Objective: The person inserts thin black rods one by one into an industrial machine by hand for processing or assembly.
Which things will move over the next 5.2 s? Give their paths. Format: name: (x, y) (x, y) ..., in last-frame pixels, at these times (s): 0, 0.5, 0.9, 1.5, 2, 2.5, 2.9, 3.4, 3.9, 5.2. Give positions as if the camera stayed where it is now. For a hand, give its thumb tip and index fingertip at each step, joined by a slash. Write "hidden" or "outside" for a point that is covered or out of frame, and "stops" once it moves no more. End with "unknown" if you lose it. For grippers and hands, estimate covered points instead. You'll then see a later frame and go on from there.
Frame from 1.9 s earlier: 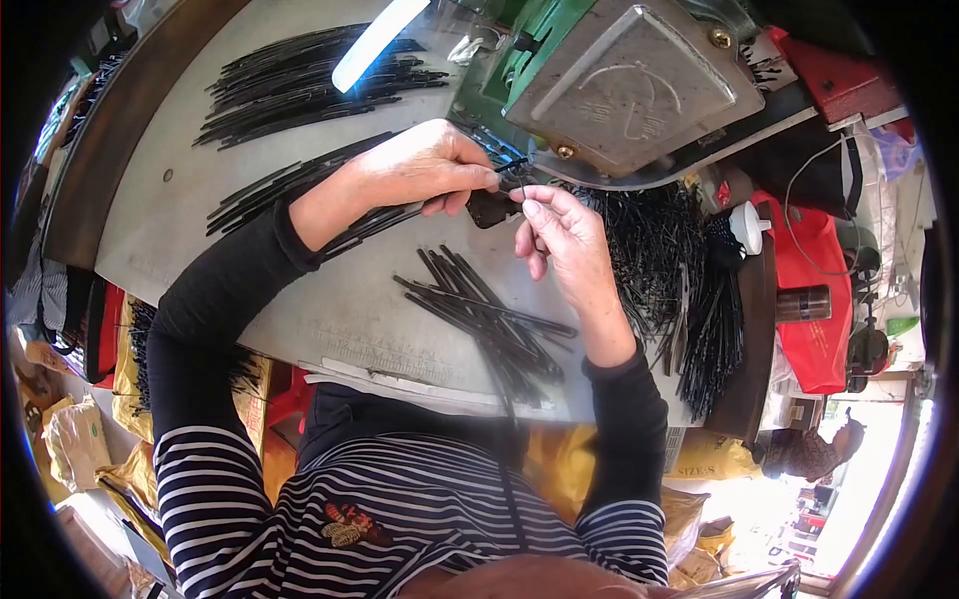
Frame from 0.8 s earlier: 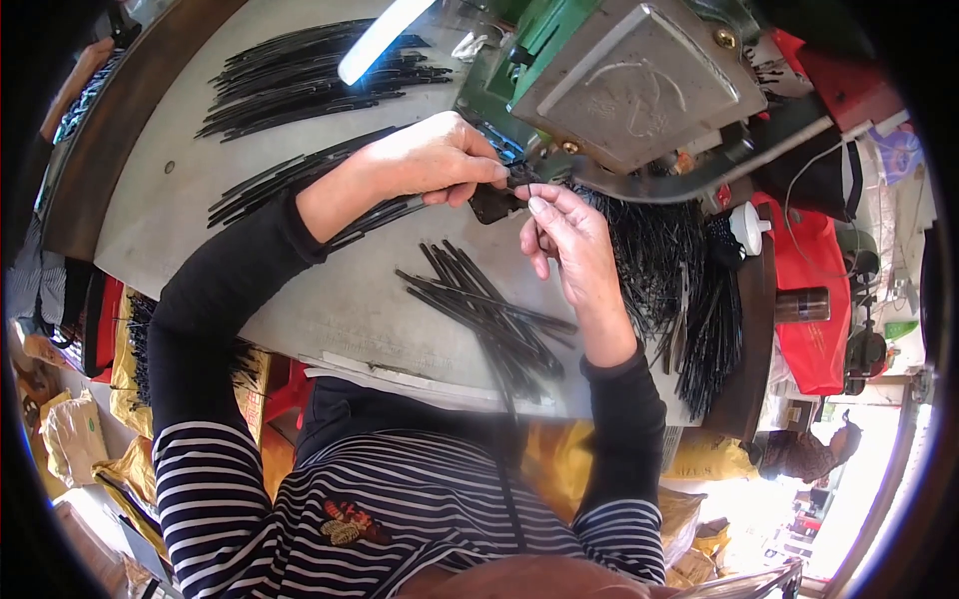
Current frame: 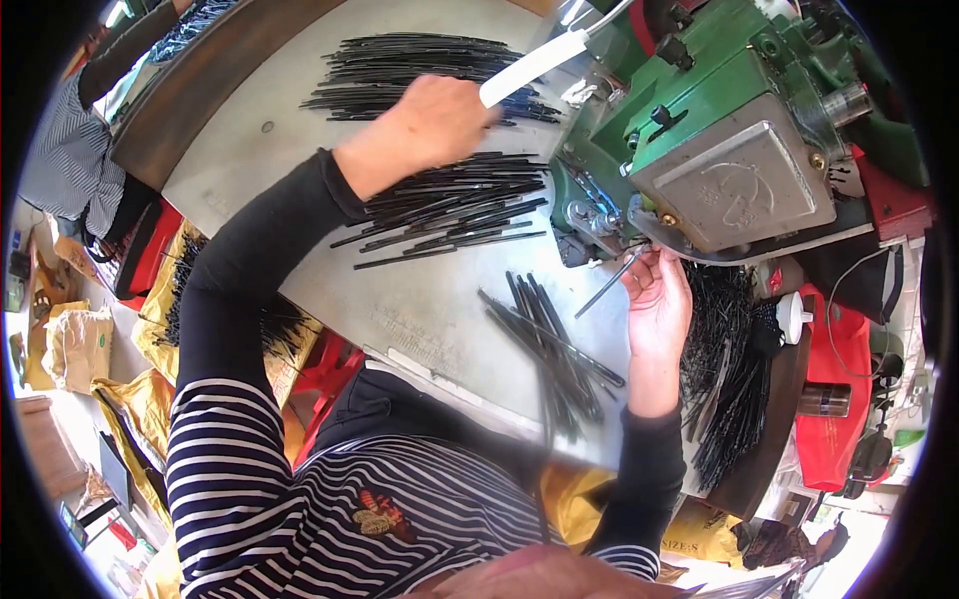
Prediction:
short black metal rod: (607, 286) (617, 298) (617, 304) (613, 334) (601, 328) (604, 327) (603, 328) (601, 329) (602, 329) (611, 333)
thin black wire link: (647, 252) (645, 247) (641, 248) (598, 293) (601, 255) (608, 252) stops
long black umbrella rib: hidden (429, 121) (443, 142) (502, 213) (508, 237) (514, 235) (518, 230) (521, 230) (515, 235) (510, 235)
left hand: (486, 125)/(477, 118) (469, 123)/(463, 115) (488, 137)/(483, 132) (552, 212)/(550, 195) (556, 229)/(559, 204) (560, 229)/(565, 205) (560, 228)/(570, 206) (560, 231)/(567, 210) (573, 236)/(543, 235) (579, 225)/(555, 241)
right hand: (672, 253)/(657, 243) (664, 252)/(650, 242) (662, 251)/(645, 244) (615, 264)/(592, 262) (600, 259)/(580, 258) (609, 256)/(585, 254) (608, 257)/(586, 254) (601, 261)/(584, 259) stops

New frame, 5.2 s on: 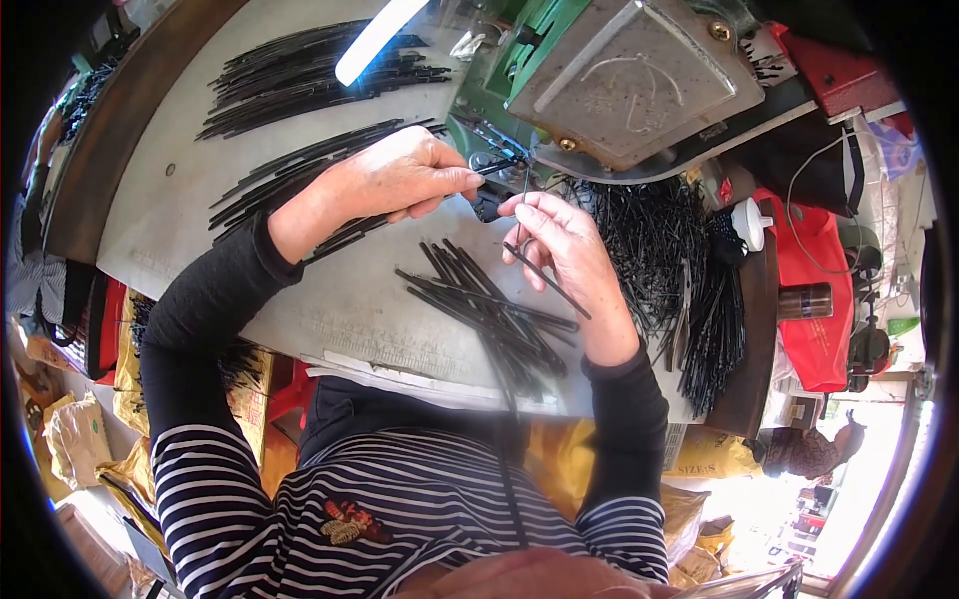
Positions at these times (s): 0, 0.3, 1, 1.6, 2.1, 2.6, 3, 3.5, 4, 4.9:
short black metal rod: (547, 280) (537, 276) (515, 268) (510, 215) (511, 172) (512, 170) (500, 180) hidden hidden hidden
thin black wire link: (524, 195) (519, 201) (506, 216) hidden hidden hidden hidden hidden hidden hidden
long black umbrella rib: (412, 207) (411, 202) (436, 215) (459, 223) (434, 167) (437, 168) (451, 169) (490, 334) stops
short black metal rod: hidden hidden hidden hidden hidden hidden hidden (398, 210) (416, 198) (464, 196)
thin black wire link: hidden hidden hidden hidden hidden hidden hidden hidden (592, 253) (541, 261)
left hand: (481, 177)/(465, 199) (480, 179)/(464, 201) (484, 204)/(468, 217) (487, 233)/(461, 247) (496, 147)/(482, 170) (494, 153)/(481, 172) (500, 151)/(482, 169) (429, 206)/(421, 190) (449, 194)/(445, 180) (486, 195)/(480, 198)

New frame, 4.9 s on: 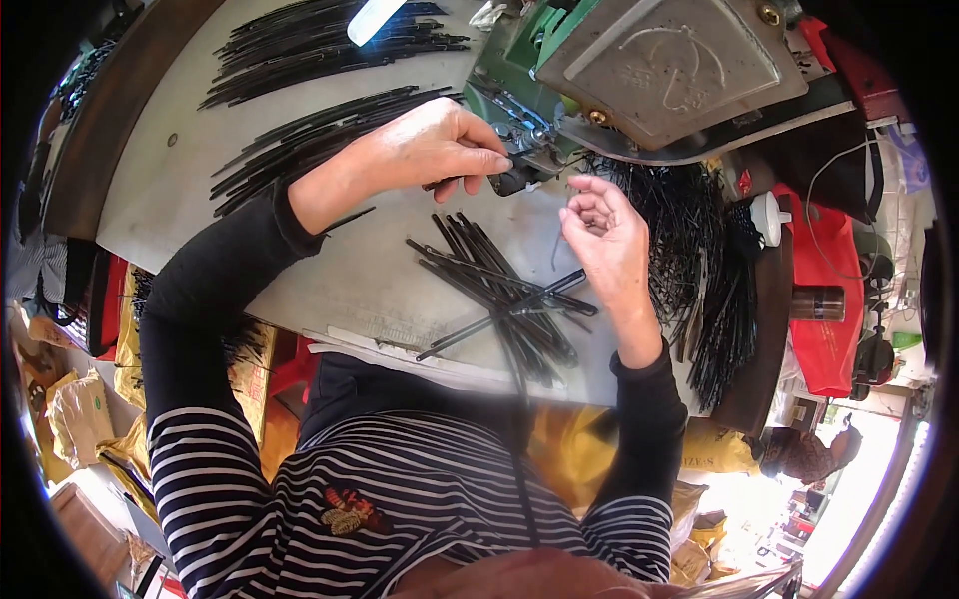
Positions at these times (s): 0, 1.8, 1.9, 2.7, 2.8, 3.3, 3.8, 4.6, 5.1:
short black metal rod: (482, 168) (523, 158) (532, 164) (584, 226) (571, 237) (540, 279) (546, 277) (548, 261) (482, 200)
thin black wire link: (559, 240) (579, 161) (588, 163) (603, 168) (570, 181) (537, 178) (547, 167) (545, 169) (542, 187)
long black umbrella rib: hidden hidden hidden (353, 108) (364, 113) (416, 169) (421, 164) (429, 174) (490, 194)
left hand: (506, 167)/(499, 171) (539, 144)/(522, 164) (545, 148)/(529, 167) (404, 86)/(399, 78) (418, 97)/(417, 86) (512, 148)/(507, 139) (517, 137)/(508, 131) (522, 143)/(502, 165) (516, 192)/(491, 204)
right hand: (566, 213)/(576, 188) (593, 163)/(582, 153) (608, 165)/(600, 155) (630, 164)/(615, 151) (590, 164)/(570, 158) (537, 181)/(516, 175) (543, 180)/(522, 172) (547, 177)/(519, 175) (521, 204)/(517, 203)

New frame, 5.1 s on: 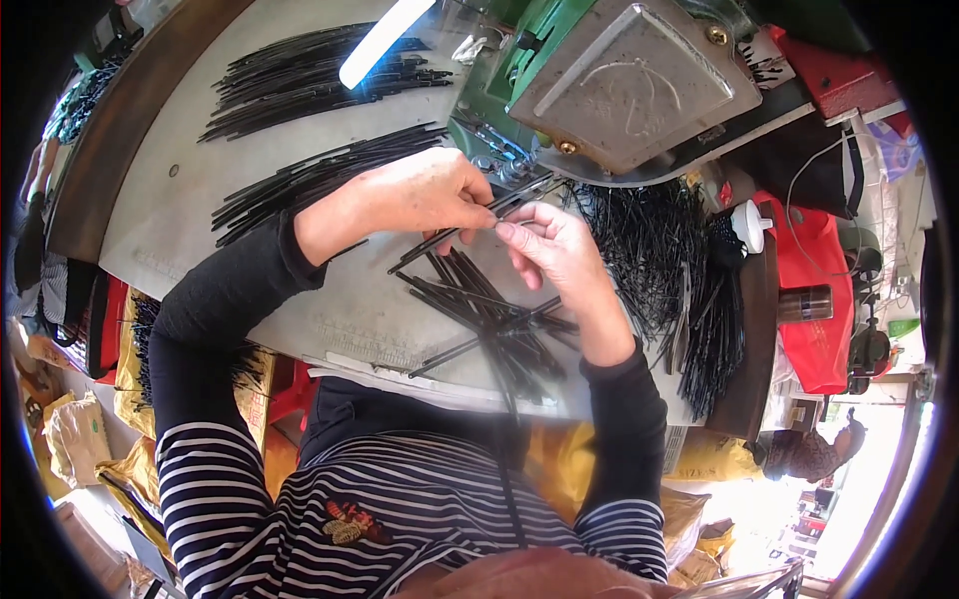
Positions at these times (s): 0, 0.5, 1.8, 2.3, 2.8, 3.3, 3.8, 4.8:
short black metal rod: (465, 229) (500, 188) (513, 175) (514, 174) (549, 201) hidden hidden hidden
long black umbrella rib: (472, 223) (449, 177) (450, 169) (451, 168) (496, 187) (486, 329) stops
short black metal rod: hidden hidden hidden hidden hidden (392, 193) (388, 194) (465, 242)
thin black wire link: hidden hidden hidden hidden hidden (584, 256) (584, 254) (571, 218)
left hand: (496, 221)/(474, 232) (496, 180)/(479, 190) (501, 158)/(490, 176) (503, 156)/(491, 173) (521, 187)/(503, 202) (399, 193)/(392, 182) (429, 180)/(422, 175) (464, 241)/(465, 229)
right hand: (501, 231)/(498, 231) (578, 186)/(561, 181) (575, 181)/(565, 175) (579, 180)/(568, 174) (638, 179)/(613, 168) (606, 279)/(602, 257) (608, 275)/(603, 269) (568, 233)/(571, 226)

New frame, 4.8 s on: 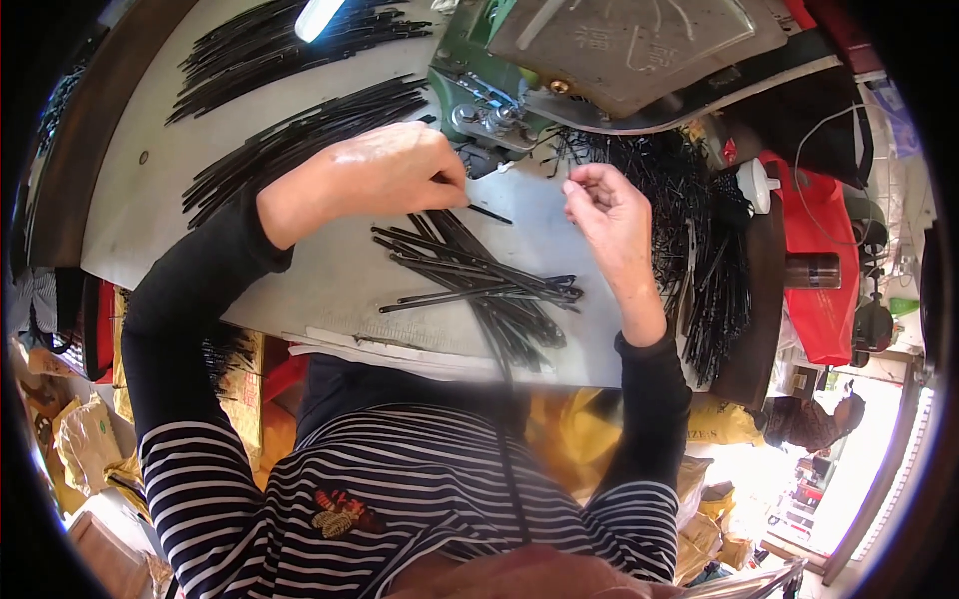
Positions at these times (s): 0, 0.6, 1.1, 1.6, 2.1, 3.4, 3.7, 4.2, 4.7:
short black metal rod: (454, 199) (462, 124) (462, 124) (456, 122) (457, 122) (484, 140) (516, 180) (538, 184) (538, 218)
thin black wire link: (571, 172) (522, 145) (527, 139) (524, 134) (523, 136) (561, 142) (561, 137) (563, 133) (518, 164)
long black umbrella rib: hidden hidden hidden hidden hidden hidden hidden (297, 73) (347, 115)
left hand: (453, 198)/(454, 186) (474, 122)/(464, 137) (473, 121)/(462, 139) (470, 113)/(458, 138) (470, 114)/(457, 138) (484, 131)/(474, 155) (423, 117)/(417, 110) (313, 65)/(310, 57) (433, 96)/(433, 74)
right hand: (568, 188)/(571, 181) (529, 164)/(522, 157) (535, 151)/(524, 145) (531, 144)/(519, 139) (530, 145)/(517, 141) (585, 141)/(577, 128) (582, 138)/(566, 130) (585, 134)/(566, 131) (536, 149)/(518, 152)

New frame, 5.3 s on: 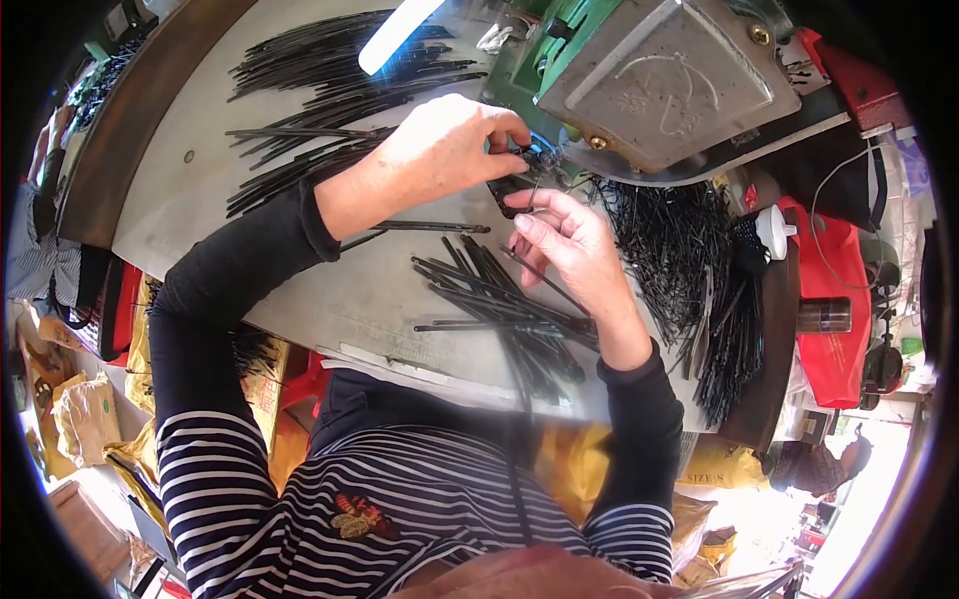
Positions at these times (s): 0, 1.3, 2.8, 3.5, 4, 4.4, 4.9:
short black metal rod: (547, 283) (554, 278) (542, 170) hidden hidden hidden hidden
long black umbrella rib: (427, 183) (432, 202) (462, 161) (554, 214) (514, 291) stops
long black umbrella rib: (397, 226) (397, 226) (397, 226) (397, 226) (400, 222) (394, 191) (374, 162)
thin black wire link: hidden hidden hidden hidden (611, 241) (604, 239) (590, 254)
left hand: (516, 165)/(519, 136) (539, 165)/(528, 163) (529, 148)/(510, 167) (530, 206)/(508, 219) (438, 221)/(437, 207) (439, 181)/(451, 171) (428, 155)/(426, 142)
right hand: (521, 220)/(509, 208) (536, 212)/(522, 204) (619, 179)/(600, 171) (641, 201)/(628, 188) (623, 271)/(618, 263) (619, 244)/(621, 234) (607, 279)/(603, 269)

